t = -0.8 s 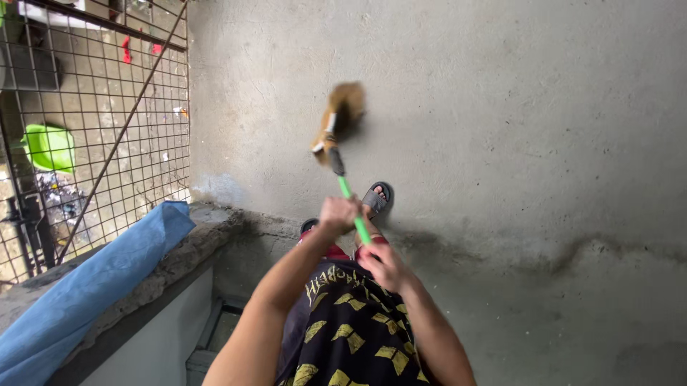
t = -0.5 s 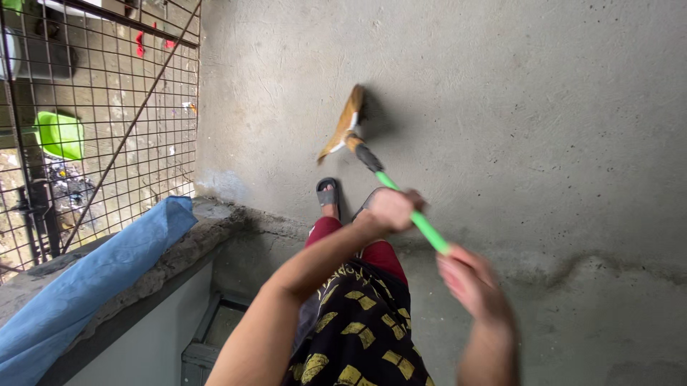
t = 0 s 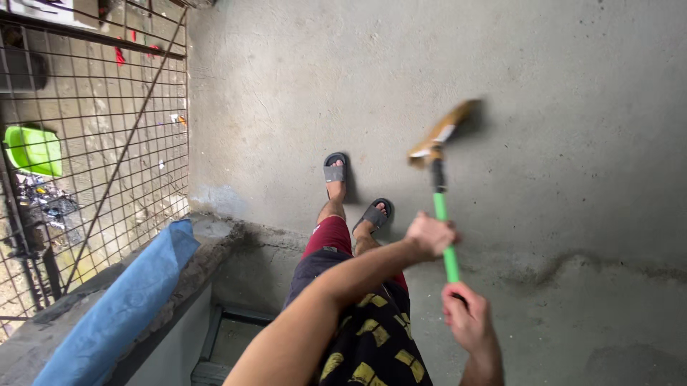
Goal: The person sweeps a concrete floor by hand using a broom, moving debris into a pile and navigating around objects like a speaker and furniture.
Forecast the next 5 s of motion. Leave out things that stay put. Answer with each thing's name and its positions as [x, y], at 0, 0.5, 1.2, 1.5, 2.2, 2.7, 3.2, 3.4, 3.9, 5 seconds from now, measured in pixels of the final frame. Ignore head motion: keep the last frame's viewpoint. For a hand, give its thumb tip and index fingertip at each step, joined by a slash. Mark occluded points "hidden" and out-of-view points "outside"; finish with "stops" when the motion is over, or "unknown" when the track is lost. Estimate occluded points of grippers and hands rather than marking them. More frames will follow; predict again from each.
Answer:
straw broom with green handle: [439, 189] [265, 117] [327, 47] [299, 16] [192, 74] [241, 188] [201, 131] [138, 101] [328, 206] [417, 274]
left hand: [437, 250]/[443, 243] [331, 152]/[331, 147] [379, 92]/[373, 89] [390, 38]/[386, 45] [254, 73]/[256, 81] [278, 135]/[286, 139] [205, 65]/[216, 76] [155, 40]/[166, 51] [322, 141]/[336, 145] [390, 214]/[399, 212]
right hand: [448, 298]/[444, 301] [363, 177]/[357, 180] [403, 116]/[401, 122] [461, 34]/[457, 42] [263, 81]/[266, 90] [252, 110]/[257, 103] [167, 58]/[180, 59] [144, 47]/[154, 45] [277, 130]/[282, 126] [394, 255]/[398, 246]

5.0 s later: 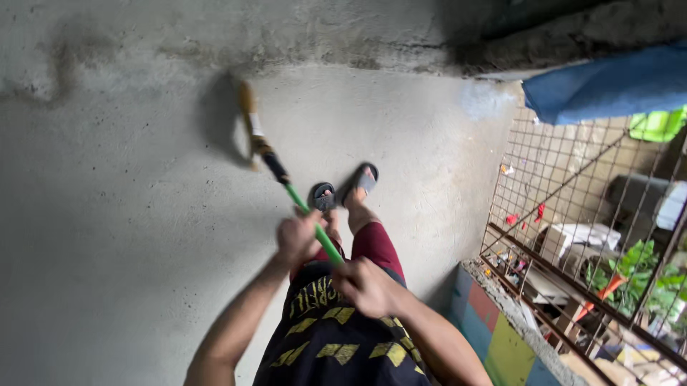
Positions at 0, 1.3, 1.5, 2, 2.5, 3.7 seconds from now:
straw broom with green handle: [286, 181] outside outside outside outside outside
left hand: [327, 225]/[318, 225] [336, 68]/[322, 68] outside outside outside outside
right hand: [342, 283]/[338, 287] [346, 134]/[348, 145] outside/[160, 19] outside outside outside

